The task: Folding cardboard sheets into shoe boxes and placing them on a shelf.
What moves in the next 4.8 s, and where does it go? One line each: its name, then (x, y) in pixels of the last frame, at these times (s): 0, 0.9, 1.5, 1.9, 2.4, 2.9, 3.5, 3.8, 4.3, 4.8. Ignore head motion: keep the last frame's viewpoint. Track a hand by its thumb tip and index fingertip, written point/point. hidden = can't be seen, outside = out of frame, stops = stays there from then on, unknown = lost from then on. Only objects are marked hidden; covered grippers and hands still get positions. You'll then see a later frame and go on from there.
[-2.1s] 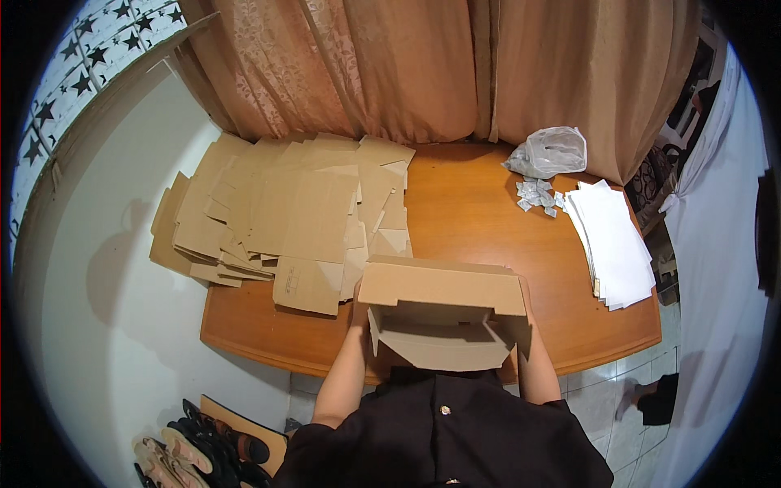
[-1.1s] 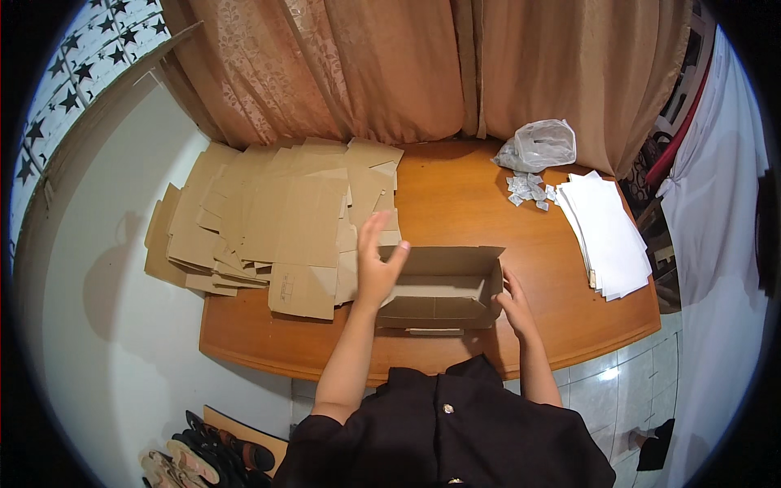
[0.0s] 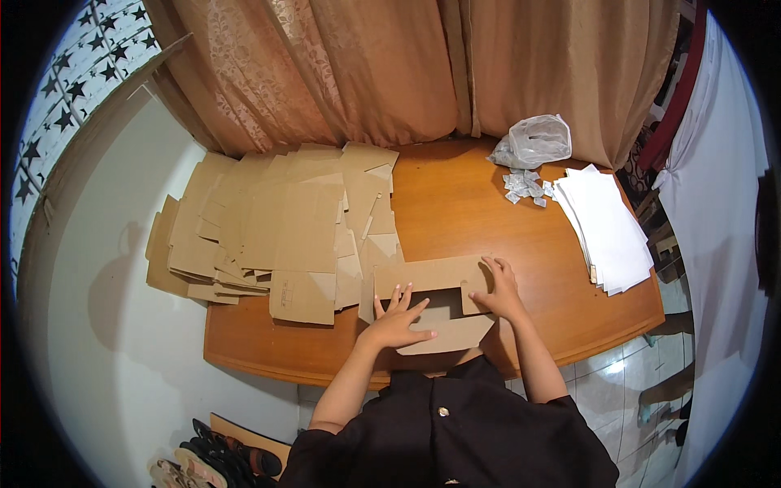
brown cardboard shoe box: (433, 303) (436, 293) (430, 305) (425, 306) (428, 304) (428, 301) (438, 291) (479, 271) (538, 268) (554, 279)
left hand: (435, 338)/(426, 303) (419, 296)/(418, 251) (428, 299)/(433, 271) (346, 294)/(335, 270) (389, 316)/(363, 284) (389, 320)/(374, 300) (396, 328)/(371, 295) (455, 317)/(453, 282) (510, 319)/(526, 292) (507, 304)/(517, 286)
right hand: (475, 297)/(486, 259) (479, 301)/(494, 260) (463, 322)/(486, 266) (473, 323)/(485, 271) (474, 325)/(482, 287) (471, 312)/(480, 283) (492, 303)/(494, 287) (513, 308)/(510, 293) (532, 316)/(560, 287) (598, 305)/(605, 292)

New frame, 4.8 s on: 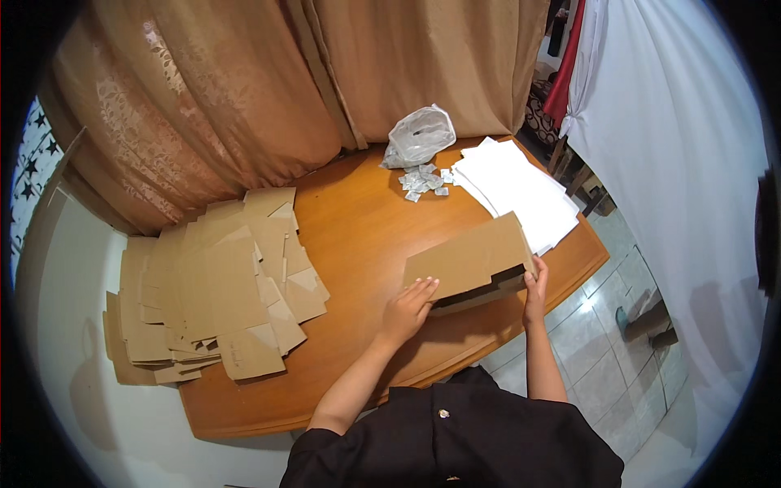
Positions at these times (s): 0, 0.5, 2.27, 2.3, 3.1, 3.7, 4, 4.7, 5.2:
brown cardboard shoe box: (471, 265) (452, 259) (443, 253) stops
white paper sheet: (520, 193) (520, 193) (520, 193) (520, 193) (520, 193) (542, 197) (569, 185) (446, 229) (435, 256)
left hand: (432, 303)/(436, 284) (405, 240)/(393, 217) (456, 287)/(456, 273) (460, 286)/(461, 273) (517, 269)/(517, 247) (544, 210)/(550, 200) (564, 165)/(560, 159) (406, 159)/(402, 162) (385, 221)/(376, 223)
right hand: (526, 274)/(532, 259) (505, 280)/(508, 265) (534, 262)/(535, 244) (532, 262)/(534, 244) (538, 257)/(538, 249) (562, 232)/(576, 216) (565, 227)/(594, 199) (529, 248)/(528, 248) (508, 270)/(509, 272)

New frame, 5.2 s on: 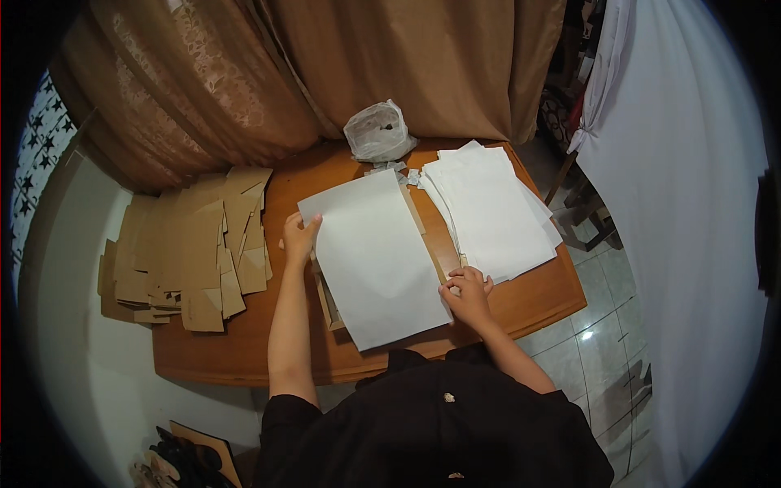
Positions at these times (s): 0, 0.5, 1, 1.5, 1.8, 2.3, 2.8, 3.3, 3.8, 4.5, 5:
brown cardboard shoe box: (332, 305) (332, 305) (332, 305) (332, 305) (332, 305) (332, 305) (332, 305) (332, 305) (332, 305) (360, 262) (360, 262)
white paper sheet: (376, 259) (384, 268) (387, 271) (386, 287) (387, 289) (382, 287) (385, 283) (383, 280) (391, 284) (375, 293) (375, 291)
small silica gel packet: hidden hidden hidden hidden hidden hidden (416, 186) (420, 211) (405, 233) (376, 287) (376, 287)
left hand: (321, 216)/(316, 217) (352, 238)/(344, 217) (398, 298)/(410, 285) (389, 303)/(389, 290) (378, 323)/(375, 317) (373, 315)/(371, 315) (375, 307)/(371, 305) (360, 286)/(346, 268) (361, 303)/(361, 299) (355, 318)/(337, 290) (361, 333)/(353, 326)
right hand: (441, 292)/(445, 294) (441, 294)/(445, 296) (444, 286)/(447, 284) (436, 214)/(437, 212) (419, 189)/(427, 175) (413, 195)/(418, 177) (415, 192)/(418, 189) (423, 218)/(427, 223) (408, 241)/(413, 241) (395, 235)/(402, 212) (414, 208)/(426, 195)

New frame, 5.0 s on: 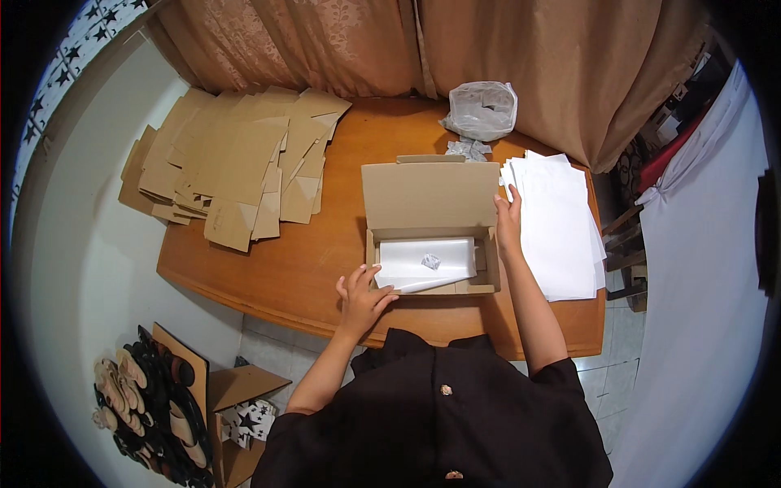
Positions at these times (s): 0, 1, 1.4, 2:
brown cardboard shoe box: (431, 232) (437, 255) (435, 259) (426, 254)
left hand: (395, 301)/(389, 291) (404, 287)/(368, 255) (400, 295)/(392, 277) (398, 282)/(382, 264)
right hand: (496, 198)/(508, 188) (469, 291)/(498, 255) (485, 291)/(496, 269) (475, 248)/(483, 234)

